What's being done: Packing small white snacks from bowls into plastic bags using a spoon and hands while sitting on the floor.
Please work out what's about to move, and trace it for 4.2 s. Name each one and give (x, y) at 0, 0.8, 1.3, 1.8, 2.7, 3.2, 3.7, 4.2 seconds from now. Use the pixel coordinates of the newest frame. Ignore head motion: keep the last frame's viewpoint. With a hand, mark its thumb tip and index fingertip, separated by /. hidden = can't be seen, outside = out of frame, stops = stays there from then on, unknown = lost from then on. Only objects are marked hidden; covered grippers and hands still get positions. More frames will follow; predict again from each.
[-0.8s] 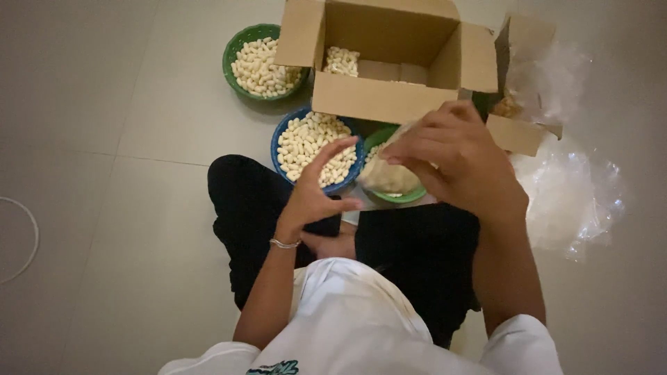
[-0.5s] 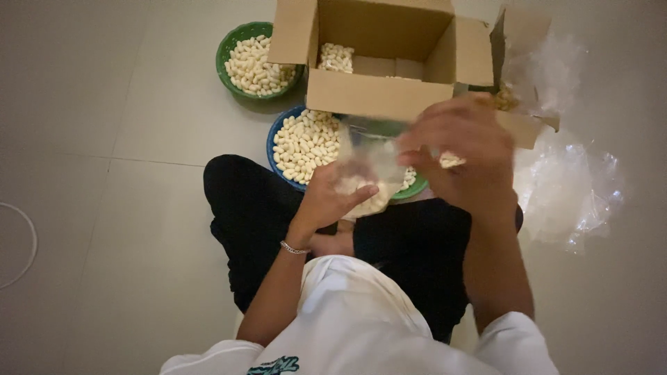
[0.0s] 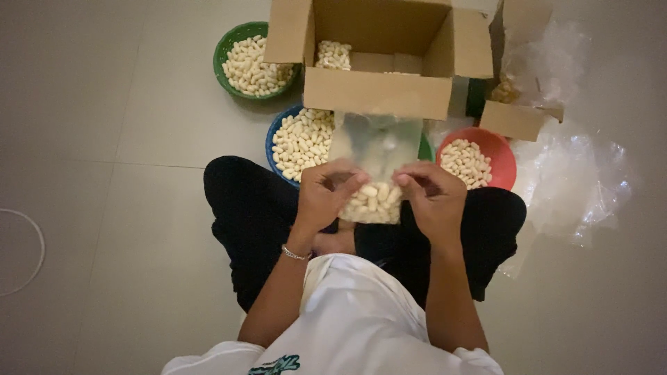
clear plastic bag of white snacks: (373, 172) (371, 175) (384, 195) (381, 214) (377, 208) (350, 166) (357, 163) (369, 159)
left hand: (367, 175)/(363, 181) (341, 162)/(348, 179) (382, 209)/(375, 189) (373, 215)/(374, 213) (368, 213)/(366, 213) (346, 172)/(344, 169) (344, 157)/(350, 165) (346, 161)/(344, 168)
right hand: (394, 176)/(396, 174) (375, 185)/(377, 178) (419, 160)/(426, 162) (384, 205)/(405, 148) (394, 188)/(387, 183) (420, 160)/(427, 132) (413, 158)/(405, 151) (392, 157)/(402, 178)

